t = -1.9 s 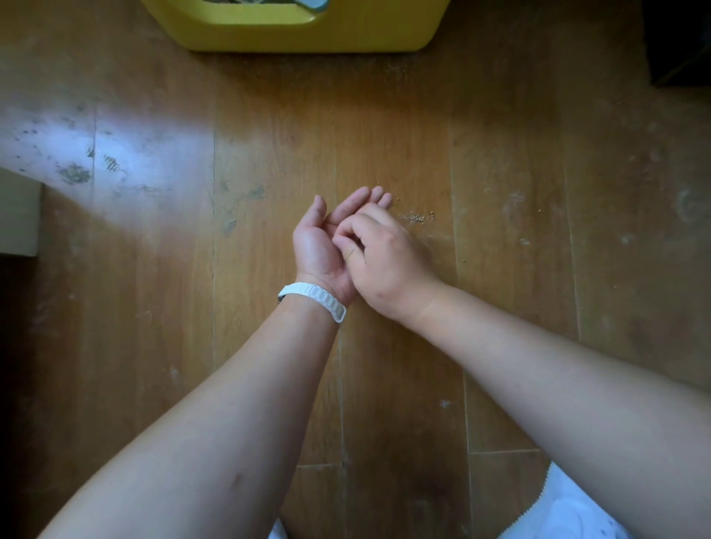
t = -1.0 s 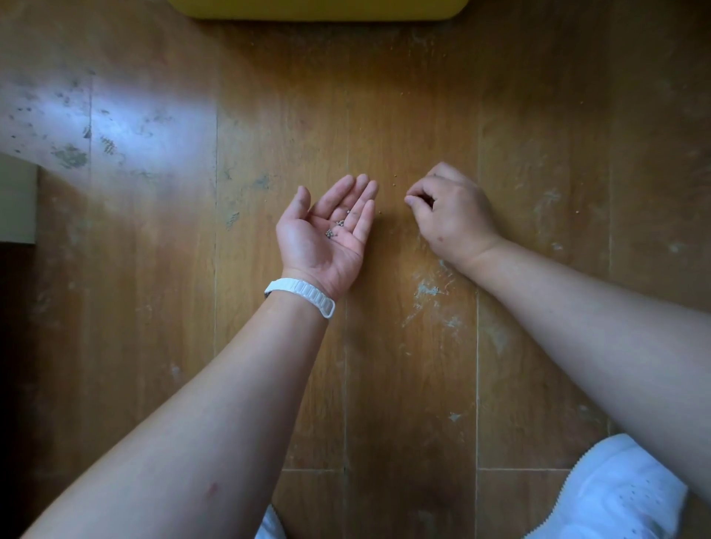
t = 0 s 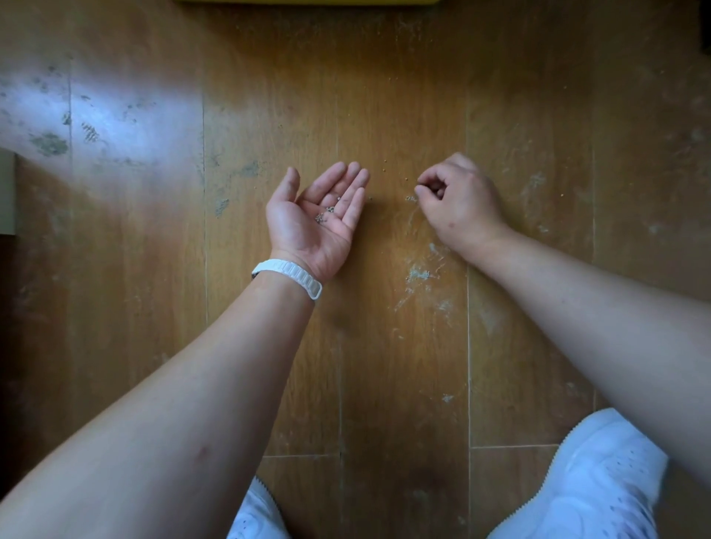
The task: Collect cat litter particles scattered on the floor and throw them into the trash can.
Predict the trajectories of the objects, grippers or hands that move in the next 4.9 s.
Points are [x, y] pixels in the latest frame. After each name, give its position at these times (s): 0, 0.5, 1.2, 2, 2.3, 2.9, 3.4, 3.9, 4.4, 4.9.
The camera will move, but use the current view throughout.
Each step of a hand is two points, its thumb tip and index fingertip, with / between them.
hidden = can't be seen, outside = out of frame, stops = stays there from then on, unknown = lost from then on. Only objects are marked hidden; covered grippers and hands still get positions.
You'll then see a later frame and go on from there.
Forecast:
handful of grey cat litter particles: [327, 212] [326, 210] [330, 213] [347, 221] [342, 215] [344, 222] [329, 205] [344, 205] [367, 210] [369, 229]
left hand: [303, 167]/[355, 171] [303, 162]/[356, 166] [307, 165]/[363, 174] [326, 174]/[381, 182] [320, 168]/[373, 175] [321, 174]/[377, 181] [304, 165]/[357, 162] [318, 162]/[378, 163] [344, 167]/[404, 171] [351, 179]/[412, 184]
right hand: [421, 183]/[421, 185] [408, 174]/[409, 178] [403, 206]/[400, 198] [420, 197]/[421, 196] [421, 192]/[426, 205] [368, 220]/[372, 226] [429, 202]/[430, 186] [435, 201]/[433, 196] [440, 199]/[438, 204] [387, 224]/[384, 228]

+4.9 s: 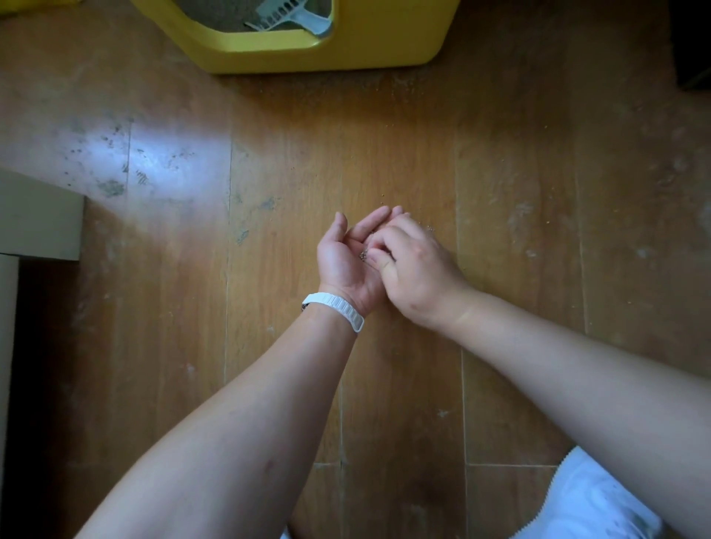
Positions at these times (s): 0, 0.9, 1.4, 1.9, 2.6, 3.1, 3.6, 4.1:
handful of grey cat litter particles: [363, 255] [353, 245] [351, 242] [359, 261] [347, 245] [347, 250] [348, 257] [336, 247]
left hand: [348, 212]/[399, 216] [332, 207]/[379, 209] [331, 206]/[379, 209] [339, 224]/[386, 230] [326, 208]/[374, 209] [327, 213]/[374, 215] [331, 219]/[377, 224] [320, 210]/[363, 213]
right hand: [376, 250]/[374, 254] [413, 228]/[415, 223] [424, 222]/[423, 229] [383, 240]/[384, 246] [433, 227]/[437, 217] [429, 227]/[430, 232] [407, 231]/[408, 233] [406, 230]/[405, 221]

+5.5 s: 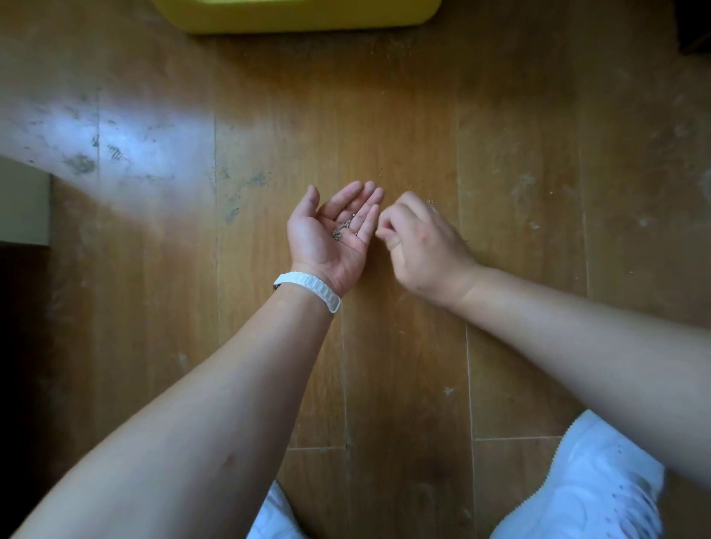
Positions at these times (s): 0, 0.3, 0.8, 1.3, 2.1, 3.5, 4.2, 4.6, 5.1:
left hand: [323, 187]/[370, 191] [324, 183]/[376, 188] [310, 184]/[359, 186] [313, 184]/[364, 186] [320, 176]/[375, 173] unknown
right hand: [383, 225]/[386, 232] [353, 227]/[355, 229] [411, 203]/[415, 188] [411, 194]/[414, 201] [344, 207]/[343, 215] unknown

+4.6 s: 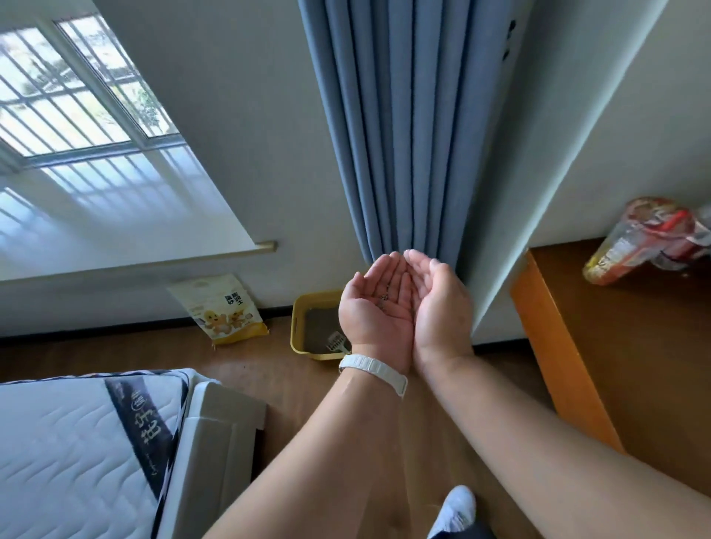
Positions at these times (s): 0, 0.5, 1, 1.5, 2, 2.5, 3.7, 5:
handful of grey cat litter particles: [382, 300] [476, 294] [532, 476] hidden hidden hidden hidden hidden
left hand: [366, 278]/[395, 259] [469, 259]/[518, 247] [542, 433]/[635, 467] unknown
right hand: [428, 265]/[405, 247] [562, 269]/[530, 236] outside/[674, 492] unknown

